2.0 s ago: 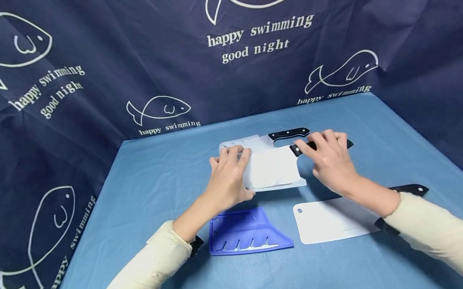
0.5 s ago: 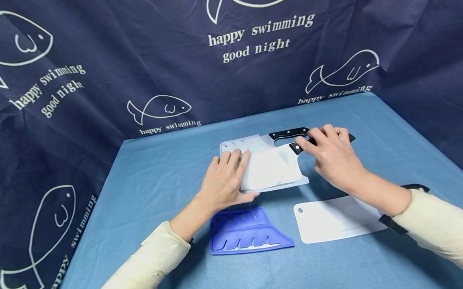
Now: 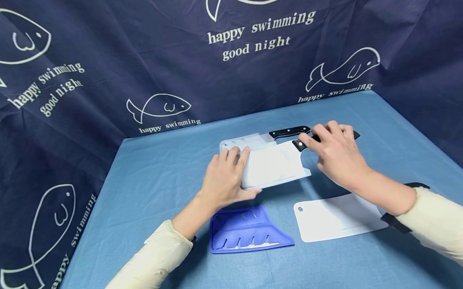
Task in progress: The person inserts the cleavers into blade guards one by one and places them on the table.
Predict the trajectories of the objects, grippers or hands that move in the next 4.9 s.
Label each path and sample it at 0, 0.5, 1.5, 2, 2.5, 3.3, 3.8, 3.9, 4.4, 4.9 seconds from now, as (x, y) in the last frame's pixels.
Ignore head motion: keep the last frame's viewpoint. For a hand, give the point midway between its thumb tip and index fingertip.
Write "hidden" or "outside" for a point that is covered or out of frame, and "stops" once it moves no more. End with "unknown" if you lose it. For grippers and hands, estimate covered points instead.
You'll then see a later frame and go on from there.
black-handled cleaver: (284, 161) (283, 158) (279, 160) (279, 166) (278, 172) (277, 175) stops
translucent white blade guard: (265, 169) (261, 163) (260, 165) (261, 171) (261, 177) stops
left hand: (258, 170) (256, 164) (256, 166) (259, 172) (258, 179) (258, 181) (259, 180) (260, 180) (260, 186) (252, 203)
right hand: (318, 144) (317, 143) (310, 145) (305, 153) (300, 160) (299, 164) (299, 162) (300, 162) (315, 165) (341, 173)

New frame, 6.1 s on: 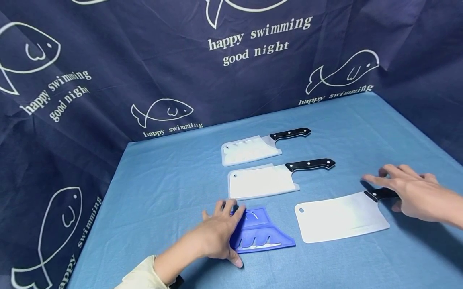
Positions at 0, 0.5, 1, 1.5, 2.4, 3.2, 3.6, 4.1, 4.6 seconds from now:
large black-handled cleaver: (349, 216) (349, 216) (348, 215) (346, 214) (339, 199) (340, 181) stops
blue blade guard: (246, 231) (246, 232) (245, 232) (246, 232) (246, 219) (242, 202) stops
left hand: (249, 234) (248, 236) (247, 234) (247, 235) (242, 221) (235, 206) stops
right hand: (384, 193) (388, 197) (389, 195) (381, 191) (386, 177) (391, 160) stops

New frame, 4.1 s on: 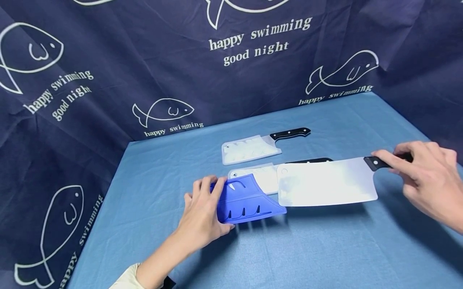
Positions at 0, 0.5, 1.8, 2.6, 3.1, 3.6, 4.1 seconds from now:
large black-handled cleaver: (336, 181) (335, 180) (327, 178) (326, 178) (313, 185) (300, 191) (281, 193)
blue blade guard: (242, 200) (241, 199) (241, 196) (233, 191) (241, 195) (252, 199) (264, 198)
left hand: (235, 204) (235, 204) (234, 198) (227, 195) (233, 197) (241, 199) (255, 199)
right hand: (388, 161) (387, 160) (394, 166) (391, 166) (368, 168) (349, 172) (319, 185)

